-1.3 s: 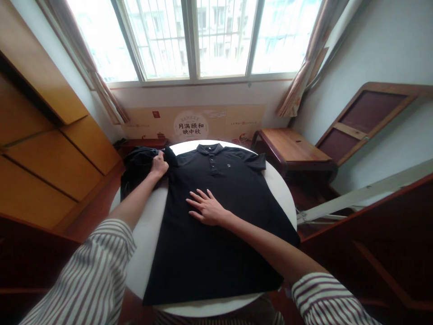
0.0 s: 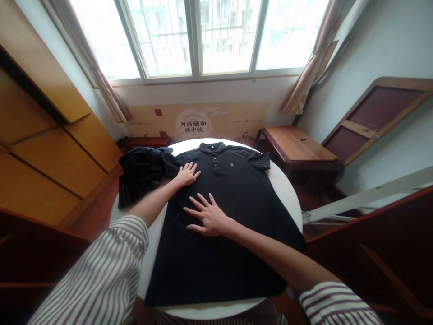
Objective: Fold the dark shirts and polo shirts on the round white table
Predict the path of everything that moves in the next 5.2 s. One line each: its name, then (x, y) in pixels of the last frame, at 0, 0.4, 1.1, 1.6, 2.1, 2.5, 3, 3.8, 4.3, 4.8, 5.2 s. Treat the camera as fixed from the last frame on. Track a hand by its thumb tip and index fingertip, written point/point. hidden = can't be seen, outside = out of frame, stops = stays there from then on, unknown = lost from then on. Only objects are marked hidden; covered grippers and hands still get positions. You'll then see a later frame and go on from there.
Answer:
left hand: (199, 171)/(196, 165) (193, 166)/(190, 159) (194, 167)/(191, 159) (195, 165)/(193, 159) (186, 153)/(186, 153) (185, 150)/(185, 150) (208, 189)/(210, 178) (173, 284)/(187, 274) (155, 279)/(170, 270) (142, 291)/(160, 283) (136, 322)/(154, 293)
right hand: (188, 229)/(184, 209) (195, 290)/(177, 260) (252, 155)/(258, 152) (229, 155)/(232, 151) (238, 147)/(240, 148) (239, 144)/(239, 145) (226, 191)/(224, 180) (226, 313)/(221, 272) (252, 272)/(243, 270) (325, 272)/(298, 253) (333, 276)/(309, 266)

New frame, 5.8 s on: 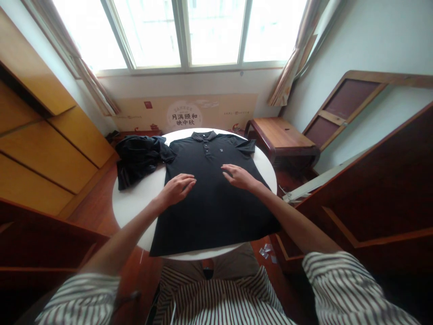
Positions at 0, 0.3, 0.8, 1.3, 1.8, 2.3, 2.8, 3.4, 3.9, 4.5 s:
left hand: (194, 184)/(197, 182) (197, 179)/(196, 169) (178, 173)/(174, 167) (173, 146)/(171, 144) (189, 152)/(189, 150) (189, 155)/(183, 150) unknown
right hand: (224, 174)/(220, 168) (228, 163)/(231, 156) (239, 161)/(243, 155) (239, 161)/(243, 155) (239, 161)/(243, 155) (246, 152)/(252, 149) unknown

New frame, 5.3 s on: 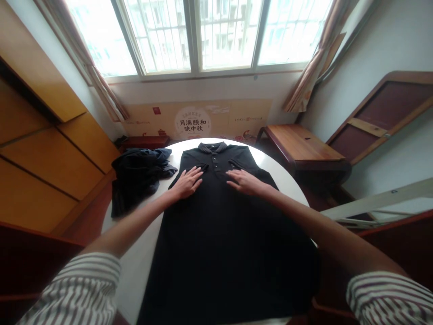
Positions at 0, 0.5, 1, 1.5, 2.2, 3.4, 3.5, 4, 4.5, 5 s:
left hand: (201, 180)/(203, 172) (176, 262)/(182, 236) (160, 315)/(167, 293) (157, 320)/(170, 311) (152, 316)/(169, 309) outside/(155, 319) outside/(155, 318) outside/(153, 318) outside/(148, 320) outside/(139, 324)
right hand: (228, 183)/(225, 174) (262, 265)/(254, 234) (314, 305)/(294, 284) outside/(235, 298) (222, 324)/(215, 300) (358, 303)/(321, 273) (355, 302)/(324, 274) (350, 305)/(328, 284) (362, 298)/(338, 285) (362, 303)/(341, 290)

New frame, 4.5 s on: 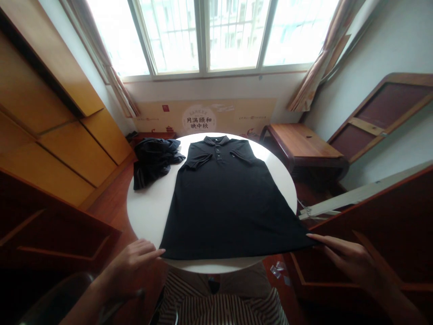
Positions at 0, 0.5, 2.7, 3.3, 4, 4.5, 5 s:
black polo shirt: (223, 190) (222, 190) (221, 200) (224, 217) (222, 190) stops
left hand: (153, 256)/(165, 252) (153, 255)/(159, 255) (173, 192)/(179, 190) (171, 214)/(178, 211) (180, 159)/(178, 161) (198, 178)/(199, 174) (200, 180)/(201, 174)
right hand: (321, 245)/(306, 237) (324, 251)/(309, 243) (290, 178)/(287, 178) (294, 206)/(288, 206) (255, 157)/(261, 160) (254, 160)/(261, 164) unknown

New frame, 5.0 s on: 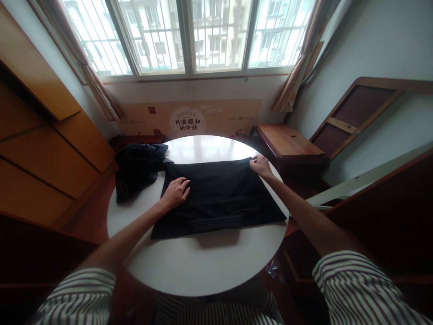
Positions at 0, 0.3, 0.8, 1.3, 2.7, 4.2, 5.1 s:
black polo shirt: (214, 196) (214, 197) (214, 197) (214, 197) (214, 197) (213, 198) (230, 195)
left hand: (190, 187)/(191, 180) (201, 177)/(201, 168) (186, 175)/(182, 166) (194, 196)/(194, 184) (183, 178)/(175, 170) (174, 192)/(166, 189) unknown

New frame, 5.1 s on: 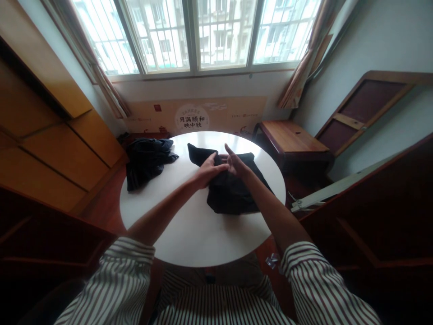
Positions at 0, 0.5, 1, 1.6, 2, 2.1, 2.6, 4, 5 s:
black polo shirt: (230, 183) (237, 181) (244, 174) (247, 180) (250, 181) (249, 181) (249, 182) stops
right hand: (222, 148)/(216, 158) (223, 162)/(227, 161) (250, 148)/(253, 145) (257, 176)/(256, 173) (262, 181)/(260, 173) (263, 182)/(261, 175) (265, 188)/(271, 173) (214, 163)/(216, 156) (260, 216)/(253, 194)

